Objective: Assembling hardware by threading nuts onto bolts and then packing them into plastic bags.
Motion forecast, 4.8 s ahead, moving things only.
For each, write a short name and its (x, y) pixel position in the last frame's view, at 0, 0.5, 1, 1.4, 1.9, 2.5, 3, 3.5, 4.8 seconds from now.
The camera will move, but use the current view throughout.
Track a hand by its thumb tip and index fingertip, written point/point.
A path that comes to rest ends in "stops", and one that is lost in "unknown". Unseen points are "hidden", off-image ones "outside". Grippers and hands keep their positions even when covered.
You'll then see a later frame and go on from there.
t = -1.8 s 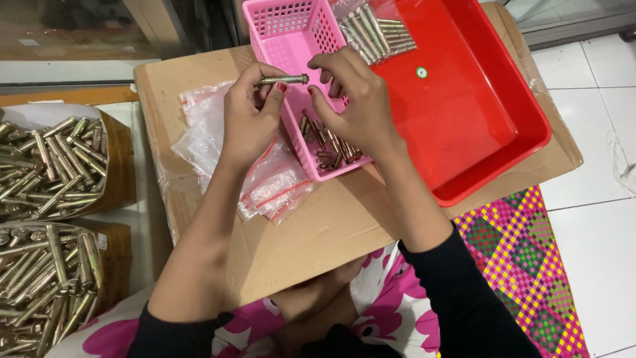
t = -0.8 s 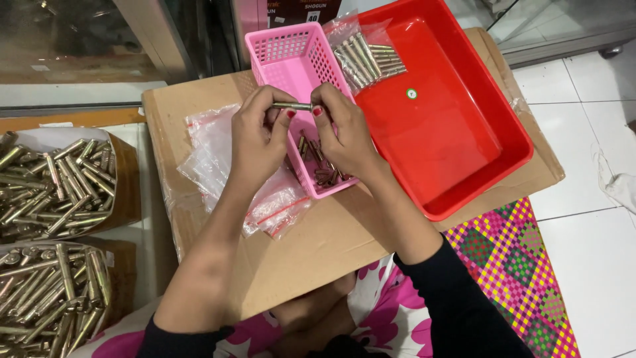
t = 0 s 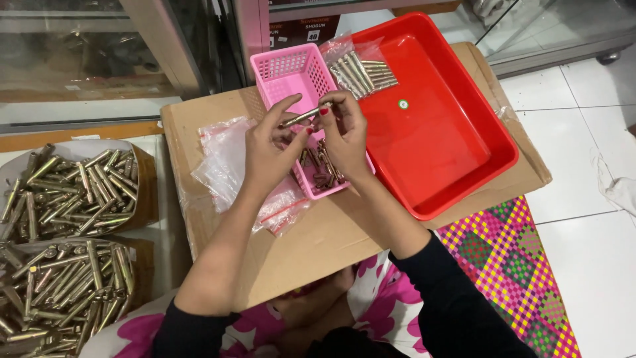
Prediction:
brass-colored anchor bolt with nut: (306, 115) (389, 163) (411, 185) (411, 184) (415, 183) (391, 189) (383, 191) stops
left hand: (308, 130)/(299, 96) (358, 176)/(371, 161) (401, 256)/(424, 230) (403, 254)/(427, 221) (402, 225)/(404, 215) (386, 213)/(391, 212) (301, 159)/(316, 154) (285, 154)/(302, 137) (289, 132)/(292, 121)
right hand: (325, 105)/(322, 101) (395, 149)/(400, 139) (414, 184)/(411, 174) (424, 177)/(417, 164) (419, 176)/(412, 171) (401, 179)/(399, 178) (399, 167)/(393, 162) (302, 140)/(292, 134) (306, 128)/(303, 120)

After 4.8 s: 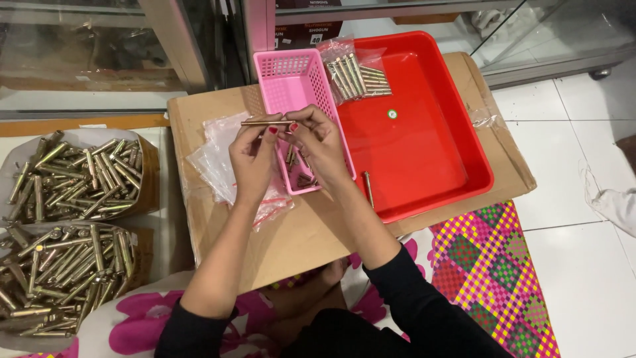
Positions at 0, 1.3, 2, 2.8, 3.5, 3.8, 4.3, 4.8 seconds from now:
brass-colored anchor bolt: (267, 123) (272, 106) (293, 121) (290, 122) (279, 118) (280, 120) (280, 124) (285, 125)
brass-colored metal sleeve: hidden hidden (314, 109) (306, 112) (281, 108) (283, 116) (280, 124) (285, 125)
left hand: (275, 128)/(279, 118) (267, 127)/(272, 111) (274, 132)/(284, 124) (272, 133)/(275, 110) (275, 131)/(276, 105) (270, 126)/(274, 115) (264, 123)/(270, 116) (286, 134)/(289, 123)
right hand: (292, 125)/(290, 117) (290, 158)/(286, 138) (316, 111)/(329, 105) (305, 113)/(319, 105) (278, 128)/(292, 104) (287, 130)/(287, 104) (295, 121)/(288, 116) (287, 123)/(287, 120)

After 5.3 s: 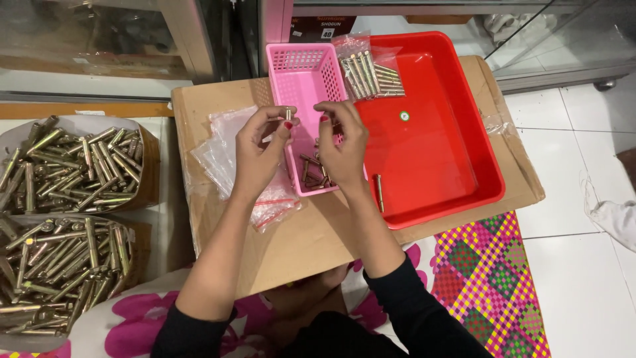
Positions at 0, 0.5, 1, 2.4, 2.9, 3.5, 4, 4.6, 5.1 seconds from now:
brass-colored anchor bolt: (288, 116) (274, 111) (275, 112) (276, 116) (287, 123) (303, 128) (301, 127) (297, 128) (294, 129)
brass-colored metal sleeve: (288, 116) (274, 111) (275, 112) (276, 116) (287, 123) (303, 128) (301, 127) (297, 128) (294, 129)
left hand: (289, 120)/(292, 115) (273, 114)/(278, 110) (275, 116)/(279, 113) (276, 118)/(282, 115) (289, 124)/(293, 118) (300, 134)/(303, 125) (297, 133)/(300, 126) (295, 133)/(299, 126) (298, 136)/(298, 116)
right hand: (323, 116)/(314, 107) (318, 160)/(310, 140) (313, 160)/(310, 150) (317, 169)/(311, 160) (315, 130)/(315, 120) (318, 122)/(311, 113) (318, 122)/(309, 113) (312, 126)/(304, 116) (306, 127)/(302, 115)

